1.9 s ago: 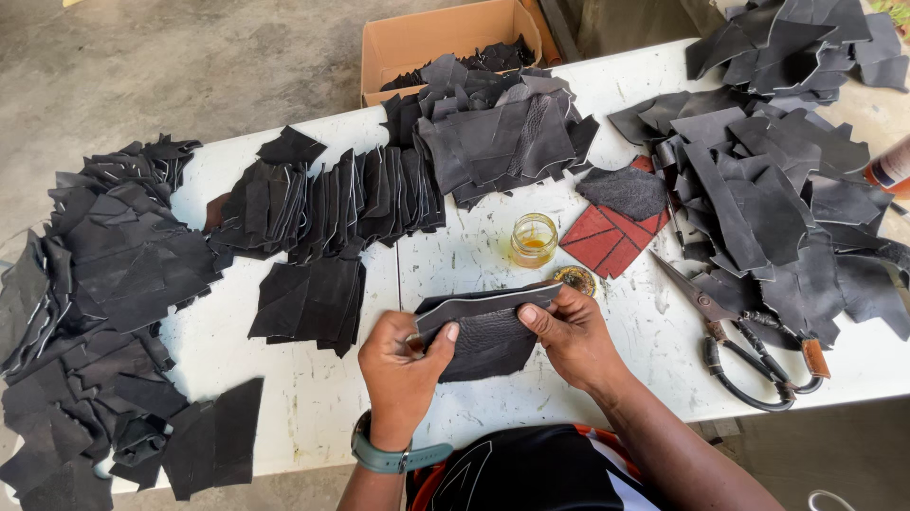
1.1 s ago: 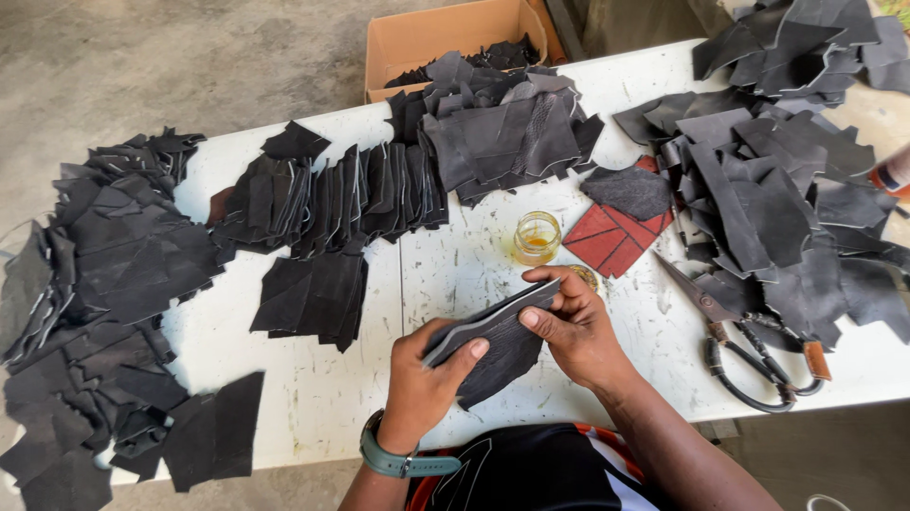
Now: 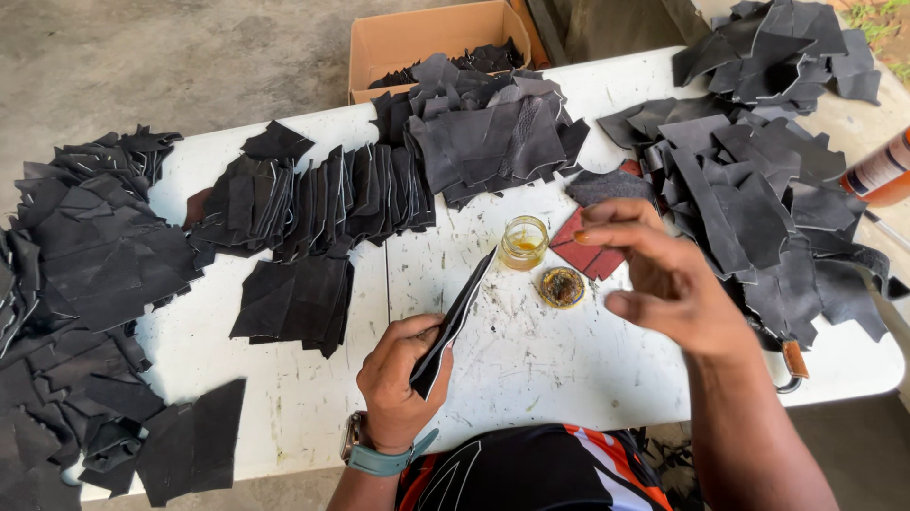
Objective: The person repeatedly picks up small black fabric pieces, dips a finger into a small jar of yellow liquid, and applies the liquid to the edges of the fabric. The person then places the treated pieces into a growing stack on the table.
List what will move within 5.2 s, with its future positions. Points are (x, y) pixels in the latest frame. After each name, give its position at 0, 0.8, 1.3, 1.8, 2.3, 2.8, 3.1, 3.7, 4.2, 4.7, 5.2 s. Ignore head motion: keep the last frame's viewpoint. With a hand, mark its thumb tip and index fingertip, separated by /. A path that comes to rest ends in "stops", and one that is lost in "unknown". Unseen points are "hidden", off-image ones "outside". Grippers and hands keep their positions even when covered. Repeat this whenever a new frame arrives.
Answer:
bunch of black textured leather pieces: (452, 324) (470, 329) (469, 335) (468, 334) (467, 338) (457, 339) (422, 326) (451, 334) (467, 330) (468, 318) (471, 314)
left hand: (448, 338)/(431, 344) (465, 340)/(445, 353) (462, 345)/(442, 353) (460, 346)/(442, 349) (458, 347)/(440, 348) (450, 344)/(430, 348) (399, 326)/(386, 333) (444, 340)/(423, 346) (459, 340)/(443, 340) (464, 333)/(450, 334) (467, 326)/(451, 330)
right hand: (594, 317)/(566, 255) (530, 350)/(505, 283) (552, 322)/(531, 267) (533, 351)/(509, 301) (533, 349)/(517, 290) (539, 312)/(523, 265) (547, 288)/(526, 244) (571, 331)/(540, 267) (551, 357)/(526, 280) (518, 387)/(489, 323) (501, 399)/(464, 347)

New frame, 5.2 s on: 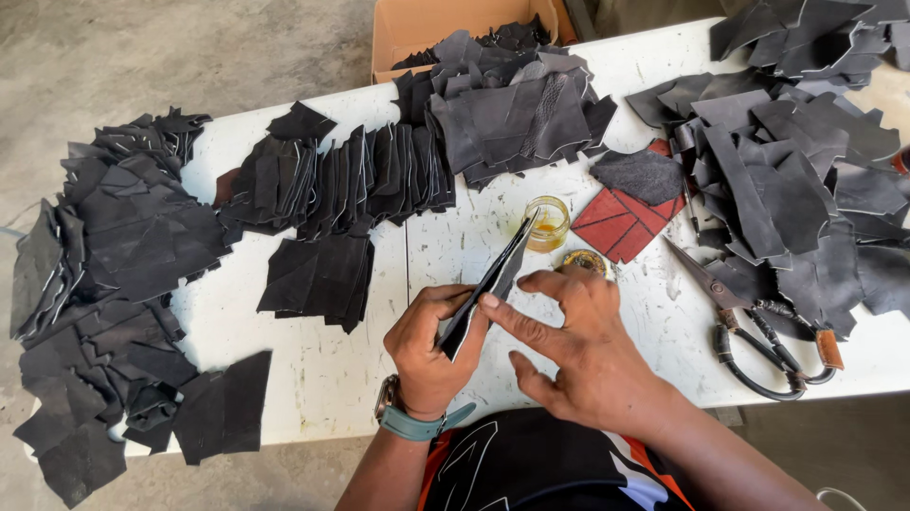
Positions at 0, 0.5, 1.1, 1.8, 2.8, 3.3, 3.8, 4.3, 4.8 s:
bunch of black textured leather pieces: (486, 287) (489, 286) (488, 288) (494, 306) (444, 301) (492, 291) (494, 291) (494, 292) (488, 312)
left hand: (482, 299)/(466, 302) (486, 302)/(469, 300) (482, 305)/(463, 305) (480, 321)/(465, 320) (441, 315)/(422, 318) (486, 306)/(469, 306) (486, 310)/(467, 310) (485, 311)/(470, 306) (479, 329)/(462, 329)
right hand: (515, 372)/(478, 318) (501, 395)/(469, 354) (516, 361)/(487, 318) (519, 369)/(506, 288) (573, 252)/(539, 224) (550, 398)/(503, 304) (525, 408)/(485, 335) (508, 392)/(479, 321) (530, 351)/(510, 278)

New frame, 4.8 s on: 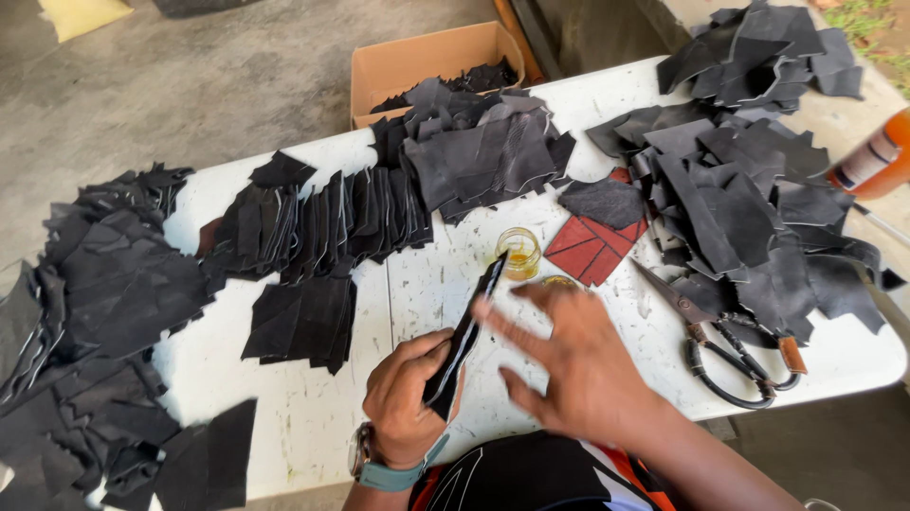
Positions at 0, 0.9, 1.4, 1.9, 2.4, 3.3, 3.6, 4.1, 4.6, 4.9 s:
bunch of black textured leather pieces: (465, 334) (468, 315) (473, 303) (474, 301) (468, 313) (482, 321) (475, 317) (480, 306) (470, 327) (457, 337)
left hand: (457, 351)/(441, 352) (461, 327)/(442, 330) (472, 316)/(455, 315) (474, 322)/(456, 316) (467, 327)/(448, 328) (473, 334)/(455, 331) (471, 328)/(456, 326) (472, 324)/(455, 324) (457, 343)/(444, 343) (434, 314)/(417, 323)
right hand: (508, 369)/(482, 300) (508, 385)/(478, 345) (490, 402)/(455, 366) (494, 387)/(459, 348) (504, 372)/(470, 345) (537, 335)/(522, 279) (511, 377)/(486, 340) (496, 397)/(486, 332) (508, 353)/(496, 292) (579, 286)/(601, 217)

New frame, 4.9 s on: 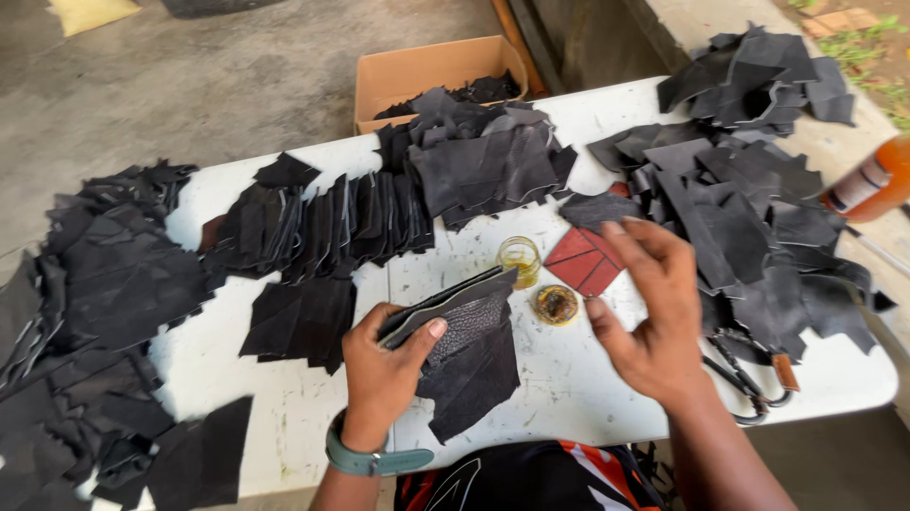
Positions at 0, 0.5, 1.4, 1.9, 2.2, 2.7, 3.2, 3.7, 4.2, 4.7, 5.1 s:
bunch of black textured leather pieces: (462, 345) (406, 334) (421, 296) stops
bunch of black smooth leather pieces: (299, 322) (299, 322) (299, 322) (284, 323) (185, 304) (536, 361) (549, 324) (545, 325) (534, 323) (526, 325) (433, 312)
left hand: (441, 322)/(422, 330) (425, 319)/(427, 282) (263, 284)/(259, 278) (330, 336)/(316, 322) (189, 331)/(173, 319) (459, 349)/(464, 329) (480, 330)/(462, 314) (494, 324)/(469, 296) (485, 311)/(480, 325) (483, 324)/(454, 288) (417, 336)/(400, 334)
right hand: (587, 299)/(611, 232) (606, 303)/(639, 239) (576, 320)/(593, 264) (558, 329)/(572, 273) (564, 331)/(576, 270) (522, 362)/(531, 249) (540, 328)/(558, 250) (542, 317)/(563, 252) (537, 322)/(557, 258) (538, 323)/(557, 256) (552, 312)/(538, 244)

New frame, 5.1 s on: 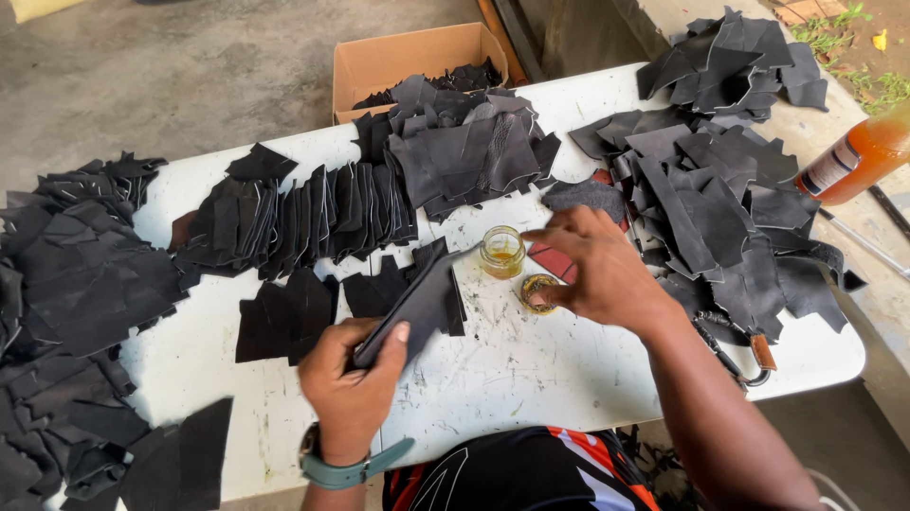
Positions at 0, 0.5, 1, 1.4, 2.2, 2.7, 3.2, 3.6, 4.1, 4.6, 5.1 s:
bunch of black smooth leather pieces: (417, 309) (436, 321) (480, 316) (476, 318) (471, 322) (471, 319) (471, 319) (420, 314) (428, 327) (458, 316) (473, 310)
left hand: (401, 332)/(384, 331) (424, 339)/(408, 346) (470, 333)/(455, 336) (466, 335)/(447, 340) (459, 333)/(443, 340) (456, 335)/(442, 339) (458, 333)/(443, 338) (411, 331)/(395, 345) (418, 344)/(402, 359) (445, 331)/(429, 342) (448, 328)/(444, 313)
right hand: (539, 304)/(524, 236) (524, 298)/(503, 260) (564, 352)/(533, 280) (528, 373)/(511, 310) (514, 366)/(504, 308) (523, 344)/(521, 289) (512, 362)/(507, 290) (519, 292)/(520, 244) (541, 291)/(518, 274) (537, 395)/(505, 278) (510, 411)/(477, 335)

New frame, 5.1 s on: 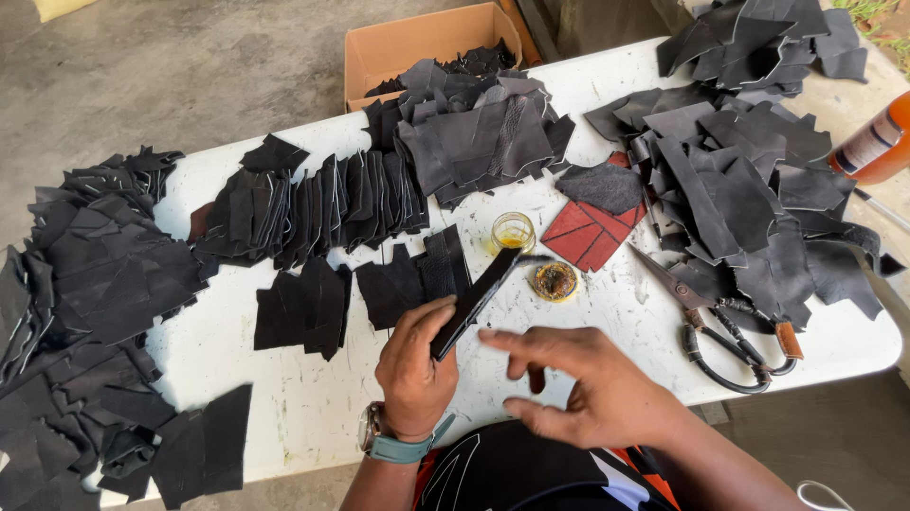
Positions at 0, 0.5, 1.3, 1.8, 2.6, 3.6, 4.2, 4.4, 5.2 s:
bunch of black smooth leather pieces: (475, 302) (475, 293) (501, 312) (505, 322) (501, 304) (448, 298) (500, 378) (497, 376) (447, 302)
left hand: (452, 320)/(446, 305) (448, 325)/(450, 292) (463, 319)/(443, 322) (475, 321)/(460, 328) (465, 332)/(468, 317) (409, 326)/(408, 308) (458, 354)/(432, 306) (461, 353)/(436, 306) (413, 339)/(393, 339)
right hand: (513, 404)/(477, 328) (496, 403)/(464, 320) (541, 297)/(584, 222) (533, 299)/(578, 217) (507, 374)/(495, 318) (517, 262)/(507, 242) (535, 394)/(470, 342) (518, 396)/(462, 334) (540, 272)/(518, 256)

